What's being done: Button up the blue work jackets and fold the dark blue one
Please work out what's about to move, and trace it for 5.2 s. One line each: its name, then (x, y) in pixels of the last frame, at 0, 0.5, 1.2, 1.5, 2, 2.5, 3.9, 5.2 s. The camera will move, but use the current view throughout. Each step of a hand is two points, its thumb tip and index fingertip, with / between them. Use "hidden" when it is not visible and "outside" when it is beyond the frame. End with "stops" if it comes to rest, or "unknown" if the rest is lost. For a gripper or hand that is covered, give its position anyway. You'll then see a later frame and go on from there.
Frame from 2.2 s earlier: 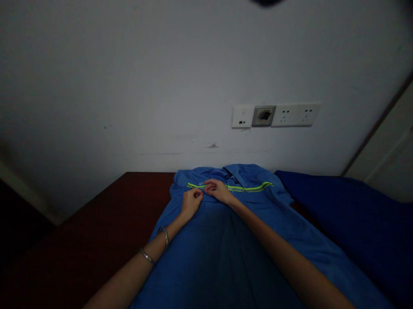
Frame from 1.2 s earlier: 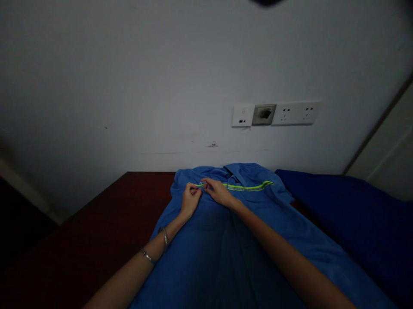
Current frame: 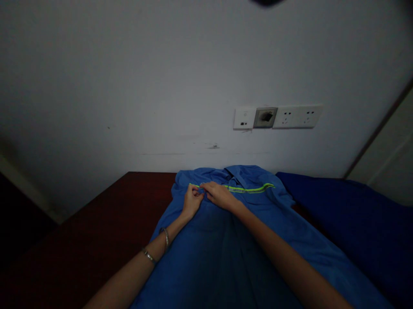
left hand: (203, 194)/(198, 191) (203, 195)/(198, 190) (203, 194)/(198, 190) (203, 195)/(199, 191) (205, 195)/(206, 189) (205, 197)/(207, 194) stops
right hand: (209, 194)/(200, 188) (208, 195)/(202, 191) (208, 194)/(201, 191) (210, 194)/(203, 191) (209, 192)/(205, 189) (209, 193)/(205, 191) (209, 194)/(206, 192) (211, 195)/(208, 194)

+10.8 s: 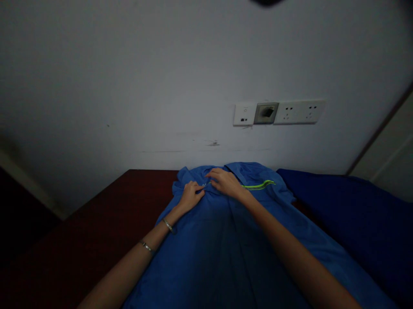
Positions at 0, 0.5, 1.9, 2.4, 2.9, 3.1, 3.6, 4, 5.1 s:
right hand: (212, 182)/(206, 179) (207, 188)/(207, 189) (209, 186)/(208, 184) (209, 186)/(207, 183) (208, 181)/(210, 183) (208, 182)/(209, 188) stops

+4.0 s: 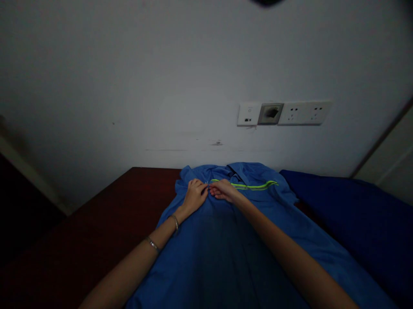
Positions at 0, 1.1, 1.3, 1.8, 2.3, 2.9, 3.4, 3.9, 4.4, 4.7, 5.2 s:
blue work jacket with neon yellow stripes: (233, 233) (233, 233) (234, 233) (234, 233) (231, 235) (236, 245) (240, 248) (239, 246) (240, 241) (239, 238) (240, 234)
left hand: (207, 189)/(210, 186) (206, 187)/(208, 187) (206, 187)/(208, 186) (204, 187)/(206, 187) (204, 190)/(207, 187) (204, 190)/(206, 188) (208, 196)/(204, 184) (255, 198)/(250, 188) (268, 201)/(266, 195) (266, 200)/(267, 196) (262, 191)/(264, 190)
right hand: (210, 185)/(210, 188) (211, 188)/(211, 190) (211, 188)/(211, 190) (211, 188)/(211, 190) (213, 180)/(215, 186) (255, 185)/(255, 190) (283, 205)/(267, 197) (285, 201)/(268, 195) (289, 193)/(276, 191) (284, 190)/(271, 186) (273, 185)/(270, 186)

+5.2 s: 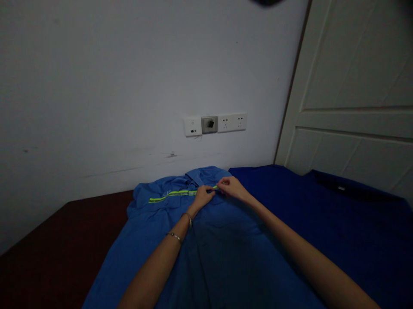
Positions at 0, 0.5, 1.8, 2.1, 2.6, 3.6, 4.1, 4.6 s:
right hand: (218, 185)/(217, 187) (223, 196)/(223, 197) (220, 191)/(222, 192) stops

